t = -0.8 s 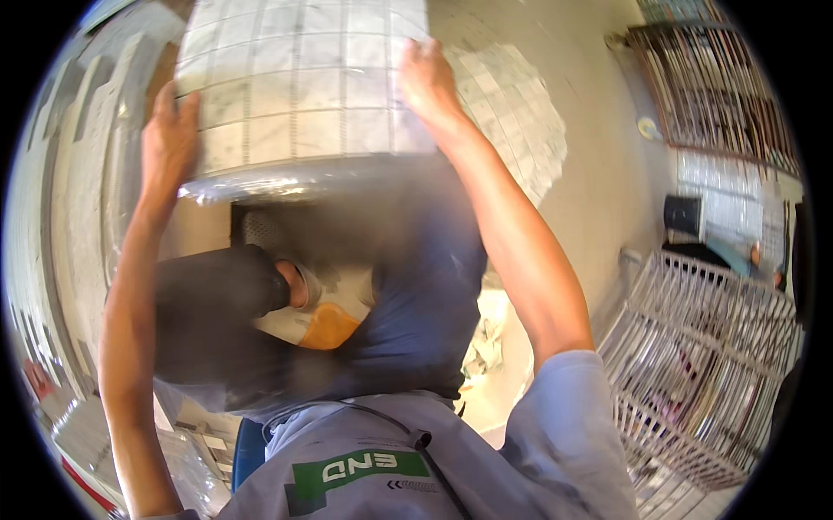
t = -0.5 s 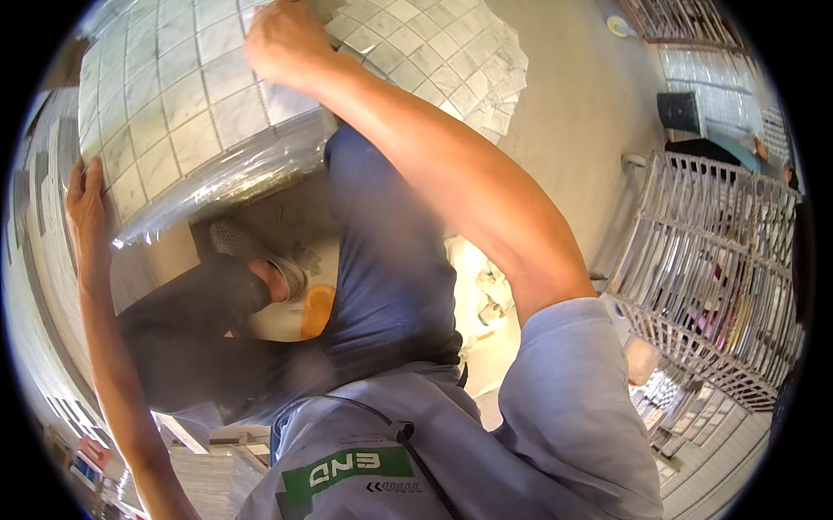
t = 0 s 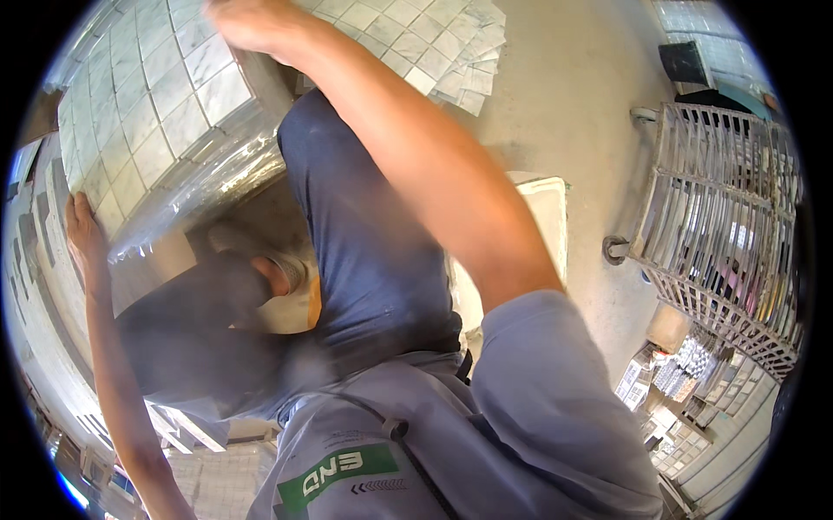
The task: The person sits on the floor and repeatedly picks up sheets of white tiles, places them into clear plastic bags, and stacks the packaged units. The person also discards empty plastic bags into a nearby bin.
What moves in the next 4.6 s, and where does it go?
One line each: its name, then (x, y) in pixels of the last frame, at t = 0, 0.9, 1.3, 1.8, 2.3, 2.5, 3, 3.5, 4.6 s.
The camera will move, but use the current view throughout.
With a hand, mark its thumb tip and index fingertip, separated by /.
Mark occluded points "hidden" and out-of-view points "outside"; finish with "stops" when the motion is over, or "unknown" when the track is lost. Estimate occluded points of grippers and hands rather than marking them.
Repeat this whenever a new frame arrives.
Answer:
clear plastic bag: hidden hidden (488, 269) (518, 271) (555, 267) (560, 265) (564, 281) (569, 256) (259, 281)
left hand: (77, 184)/(70, 181) (64, 194)/(60, 194) (65, 197)/(61, 194) (67, 200)/(67, 192) (98, 175)/(80, 148) (473, 270)/(539, 187) (525, 270)/(550, 249) (542, 253)/(542, 239) (178, 363)/(190, 359)
right hand: (219, 16)/outside (487, 231)/(487, 232) (501, 244)/(504, 248) (543, 261)/(545, 265) (600, 268)/(598, 275) (612, 294)/(614, 294) (595, 324)/(621, 287) (621, 326)/(632, 319) (311, 279)/(322, 266)

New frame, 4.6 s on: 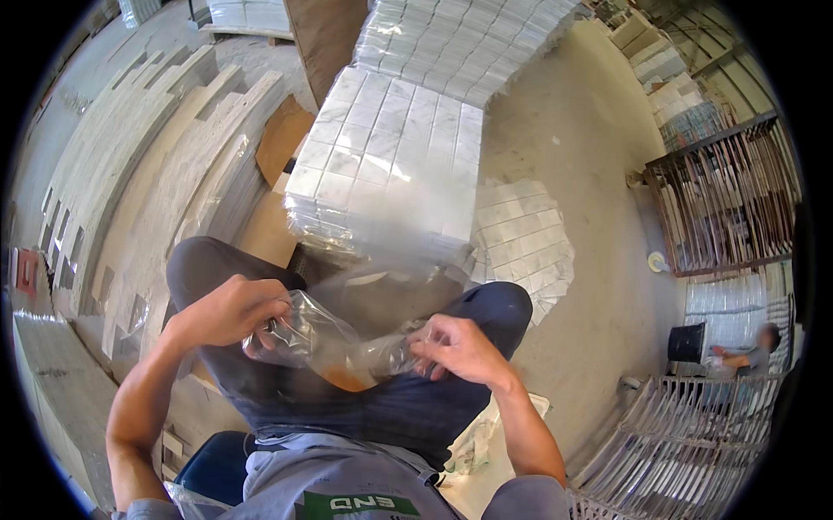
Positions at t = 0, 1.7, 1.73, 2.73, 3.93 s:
clear plastic bag: (358, 325) (396, 170) (397, 170) (390, 170) (390, 170)
white marble mosaic tile sheet: (518, 240) (518, 240) (518, 240) (511, 247) (537, 240)
left hand: (284, 307)/(287, 315) (369, 138)/(368, 120) (369, 152)/(370, 134) (359, 163)/(362, 148) (364, 165)/(366, 149)
right hand: (417, 347)/(422, 347) (480, 126)/(482, 132) (479, 125)/(481, 131) (570, 273)/(575, 281) (584, 237)/(585, 241)

